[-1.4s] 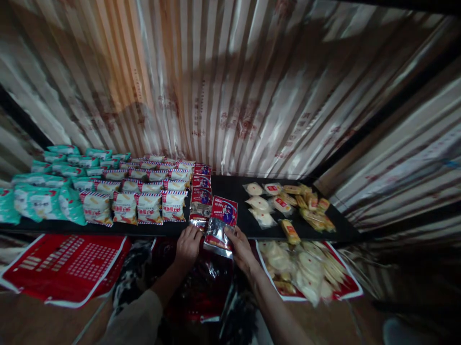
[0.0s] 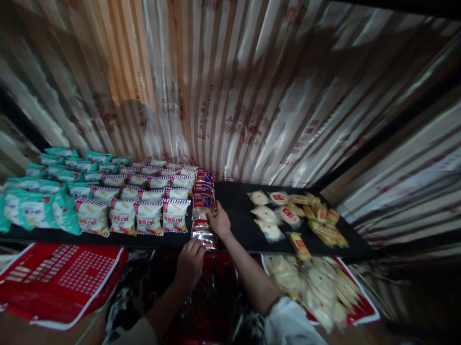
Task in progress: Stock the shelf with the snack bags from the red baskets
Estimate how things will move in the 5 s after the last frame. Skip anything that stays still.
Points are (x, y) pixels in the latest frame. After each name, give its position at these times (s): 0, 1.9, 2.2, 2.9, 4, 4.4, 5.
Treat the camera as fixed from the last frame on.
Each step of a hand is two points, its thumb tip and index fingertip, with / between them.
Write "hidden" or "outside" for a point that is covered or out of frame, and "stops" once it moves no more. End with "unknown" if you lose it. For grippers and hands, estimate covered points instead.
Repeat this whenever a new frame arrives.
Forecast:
red and silver snack pouch: hidden hidden hidden (205, 303) (243, 255) (235, 243) (222, 217)
left hand: (202, 252)/(206, 249) (205, 319)/(212, 321) unknown
right hand: (209, 211)/(216, 201) (220, 283)/(213, 278) (220, 279)/(216, 276) (214, 299)/(202, 288) (251, 265)/(249, 259) (244, 251)/(242, 247) (231, 220)/(232, 218)

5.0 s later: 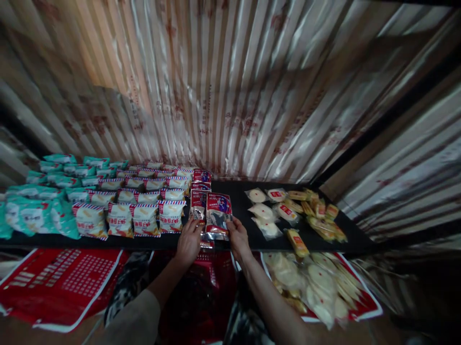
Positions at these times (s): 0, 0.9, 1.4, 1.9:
red and silver snack pouch: (218, 216) (204, 185) (202, 181) hidden
left hand: (197, 233)/(204, 226) (208, 212)/(207, 201) (205, 204)/(204, 194) (206, 200)/(203, 192)
right hand: (226, 219)/(228, 217) (212, 185)/(215, 179) (209, 185)/(210, 181) unknown

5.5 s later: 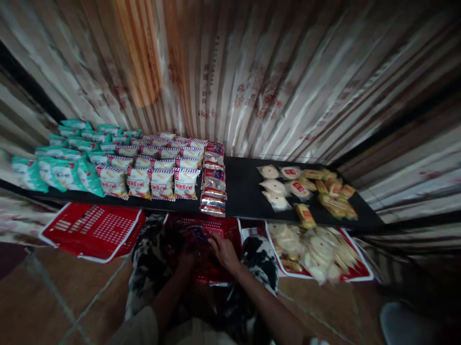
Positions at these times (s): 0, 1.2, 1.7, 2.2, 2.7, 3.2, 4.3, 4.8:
red and silver snack pouch: (197, 240) (223, 172) (215, 164) (214, 159) stops
left hand: (200, 241)/(198, 240) (217, 190)/(218, 182) (211, 182)/(211, 173) (213, 182)/(212, 174) (218, 187)/(213, 174) (220, 188)/(217, 174) unknown
right hand: (210, 239)/(207, 239) (230, 170)/(229, 172) (221, 165)/(223, 166) (211, 162)/(212, 156) (208, 164)/(210, 157) (211, 164)/(211, 158) (209, 245)/(205, 236) (211, 243)/(208, 244)

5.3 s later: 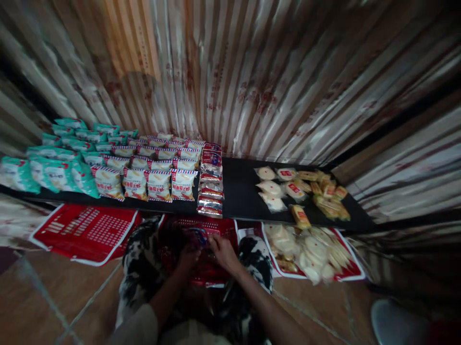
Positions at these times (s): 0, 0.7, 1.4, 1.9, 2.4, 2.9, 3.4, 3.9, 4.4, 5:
red and silver snack pouch: (200, 241) (220, 215) (215, 171) (214, 170) stops
right hand: (211, 237)/(208, 244) (229, 218)/(228, 214) (223, 175)/(224, 173) (222, 175)/(224, 172) (211, 172)/(211, 165) (208, 172)/(210, 166) (217, 212)/(213, 212) (208, 245)/(203, 239) (207, 244)/(204, 242) (210, 240)/(206, 241)

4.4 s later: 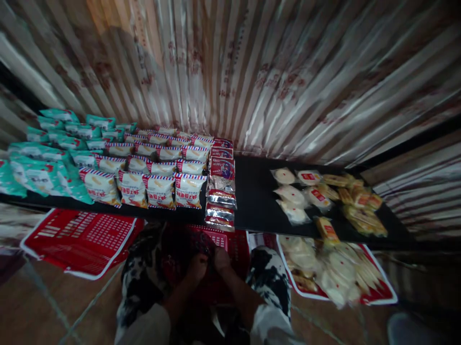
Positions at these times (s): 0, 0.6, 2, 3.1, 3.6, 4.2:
red and silver snack pouch: hidden (203, 253) (247, 224) (259, 198) (236, 183) (221, 175)
left hand: (207, 264)/(209, 263) (201, 265)/(202, 257) (235, 249)/(231, 232) (233, 208)/(232, 195) (234, 223)/(233, 211) (230, 227)/(232, 213)
right hand: (214, 253)/(210, 249) (219, 253)/(213, 253) (262, 226)/(255, 222) (270, 200)/(275, 196) (246, 183)/(252, 176) (231, 176)/(233, 167)

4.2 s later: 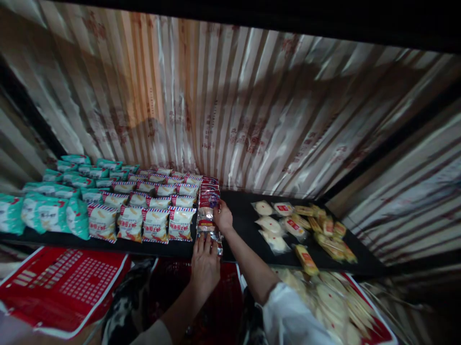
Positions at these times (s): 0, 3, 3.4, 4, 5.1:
red and silver snack pouch: hidden (187, 287) (187, 301) (223, 285) (220, 230)
right hand: (216, 208)/(218, 200) (201, 302)/(199, 301) (206, 317)/(211, 318) (236, 301)/(229, 290) (227, 238)/(227, 231)

